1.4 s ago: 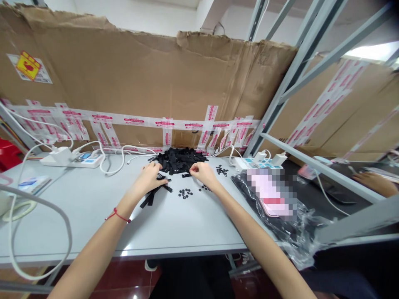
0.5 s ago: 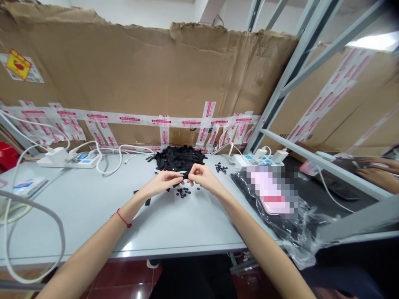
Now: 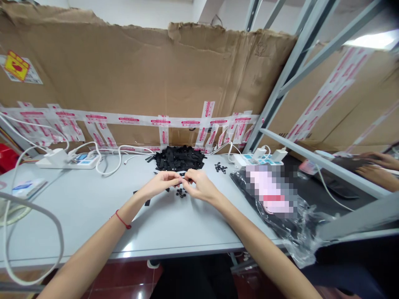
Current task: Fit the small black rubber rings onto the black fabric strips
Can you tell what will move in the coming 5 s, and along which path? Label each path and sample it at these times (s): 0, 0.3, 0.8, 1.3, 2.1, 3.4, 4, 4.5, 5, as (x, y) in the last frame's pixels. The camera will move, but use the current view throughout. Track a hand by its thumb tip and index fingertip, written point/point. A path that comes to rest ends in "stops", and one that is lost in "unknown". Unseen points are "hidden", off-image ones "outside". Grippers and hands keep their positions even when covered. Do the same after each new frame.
black fabric strip: hidden hidden (183, 174) (183, 174) (185, 173) (184, 179) (184, 178) (156, 172) hidden
left hand: (183, 180)/(183, 185) (183, 179)/(183, 184) (185, 183)/(183, 188) (177, 183)/(174, 187) (181, 173)/(183, 177) (181, 177)/(183, 180) (182, 176)/(184, 180) (151, 174)/(152, 176) (174, 164)/(170, 164)
right hand: (184, 181)/(187, 187) (184, 175)/(189, 185) (187, 177)/(193, 184) (191, 176)/(192, 184) (198, 173)/(199, 179) (205, 181)/(203, 185) (187, 181)/(186, 183) (202, 181)/(191, 182) (203, 175)/(196, 177)

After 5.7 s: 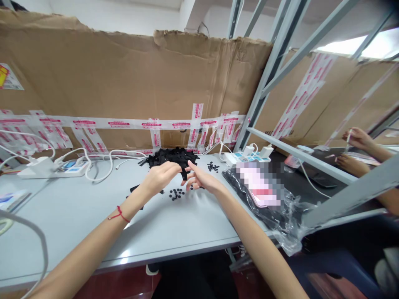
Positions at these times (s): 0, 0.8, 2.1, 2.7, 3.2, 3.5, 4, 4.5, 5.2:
black fabric strip: (184, 174) (161, 179) (175, 182) (176, 185) (177, 182) (177, 182) (172, 181) hidden hidden
left hand: (176, 170)/(180, 171) (165, 180)/(167, 183) (173, 184)/(172, 188) (174, 188)/(174, 195) (176, 181)/(175, 191) (176, 181)/(173, 190) (165, 182)/(160, 188) (163, 171)/(158, 175) (165, 167)/(162, 175)
right hand: (187, 163)/(182, 172) (182, 178)/(180, 177) (180, 185)/(173, 180) (183, 183)/(182, 190) (177, 181)/(179, 189) (181, 182)/(186, 187) (189, 181)/(188, 188) unknown

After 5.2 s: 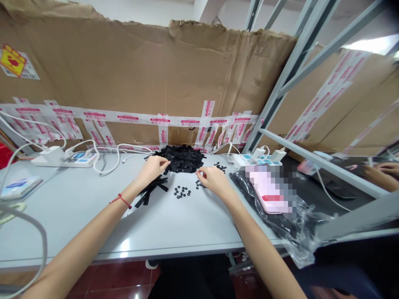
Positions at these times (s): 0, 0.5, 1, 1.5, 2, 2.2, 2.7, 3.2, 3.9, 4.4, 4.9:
black fabric strip: (167, 168) (186, 176) (183, 179) (184, 180) (190, 173) (189, 175) (187, 179) (184, 177) (185, 176) (178, 186) (183, 181)
left hand: (171, 163)/(167, 171) (187, 174)/(182, 179) (185, 175)/(178, 180) (186, 175)/(177, 180) (184, 171)/(185, 173) (183, 172)/(186, 171) (185, 176)/(185, 177) (180, 174)/(176, 184) (185, 179)/(178, 187) (186, 180)/(179, 189) (184, 177)/(175, 184)
right hand: (197, 174)/(197, 176) (181, 179)/(186, 181) (181, 181)/(184, 181) (186, 178)/(185, 185) (192, 170)/(195, 179) (190, 172)/(193, 181) (187, 175)/(189, 186) (186, 180)/(181, 176) (193, 177)/(190, 182) (185, 178)/(187, 187) (186, 174)/(191, 183)

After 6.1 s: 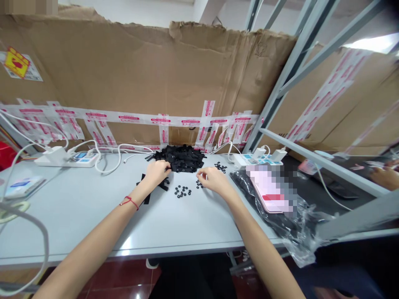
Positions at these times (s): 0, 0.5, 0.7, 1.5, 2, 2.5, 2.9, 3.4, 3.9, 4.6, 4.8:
black fabric strip: hidden hidden hidden (166, 170) (173, 168) (172, 186) (179, 176) (184, 172) (188, 175) (163, 175) hidden
left hand: (171, 169)/(171, 169) (165, 157)/(162, 161) (168, 171)/(164, 175) (168, 176)/(164, 180) (170, 165)/(170, 170) (178, 176)/(172, 188) (180, 178)/(176, 184) (184, 174)/(179, 181) (188, 175)/(183, 182) (167, 177)/(166, 182) (152, 172)/(153, 173)
right hand: (200, 176)/(198, 178) (176, 188)/(164, 186) (181, 189)/(165, 186) (182, 182)/(172, 180) (182, 174)/(180, 169) (183, 181)/(179, 184) (187, 181)/(182, 183) (183, 173)/(190, 182) (189, 170)/(193, 179) (200, 179)/(202, 183) (204, 178)/(206, 184)

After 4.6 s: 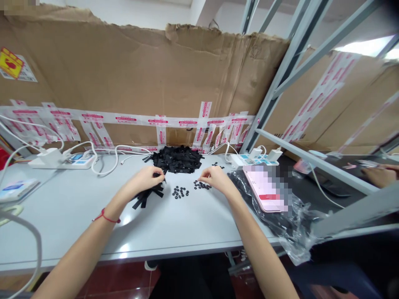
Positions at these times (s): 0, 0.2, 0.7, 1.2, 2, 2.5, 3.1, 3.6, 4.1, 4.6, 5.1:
black fabric strip: hidden hidden (165, 170) (183, 173) (186, 179) (182, 180) (182, 187) (176, 184) hidden hidden hidden
black fabric strip: hidden hidden hidden hidden hidden hidden hidden hidden hidden (176, 171) (182, 179)
left hand: (164, 179)/(164, 183) (149, 173)/(150, 174) (164, 173)/(164, 175) (180, 168)/(179, 170) (185, 180)/(181, 191) (180, 178)/(174, 184) (179, 185)/(172, 197) (168, 179)/(164, 188) (150, 175)/(149, 176) (167, 173)/(169, 173) (182, 181)/(179, 189)
right hand: (198, 179)/(200, 184) (202, 178)/(204, 185) (199, 174)/(198, 179) (182, 174)/(183, 173) (191, 182)/(194, 187) (186, 180)/(192, 184) (189, 187)/(196, 190) (198, 180)/(198, 186) (199, 176)/(198, 179) (187, 170)/(186, 173) (185, 183)/(183, 181)

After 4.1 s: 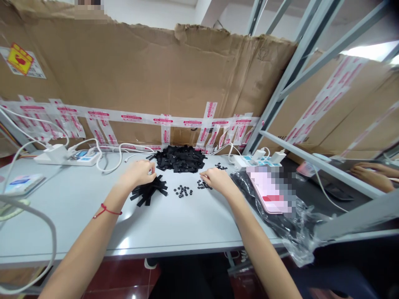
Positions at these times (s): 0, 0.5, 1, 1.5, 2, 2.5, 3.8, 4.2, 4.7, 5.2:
black fabric strip: hidden (179, 170) (186, 178) (184, 180) (182, 186) hidden hidden hidden hidden hidden
black fabric strip: hidden hidden hidden hidden hidden hidden (176, 167) (179, 168) (190, 175) (187, 178)
left hand: (153, 173)/(153, 174) (170, 171)/(172, 172) (186, 180)/(182, 188) (186, 178)/(184, 187) (179, 185)/(177, 192) unknown
right hand: (202, 175)/(200, 178) (189, 170)/(188, 172) (189, 182)/(187, 180) (185, 178)/(187, 186) (185, 181)/(189, 187) (193, 177)/(190, 184) (198, 175)/(197, 177) (194, 165)/(190, 175) (189, 174)/(188, 172) (189, 178)/(189, 175)

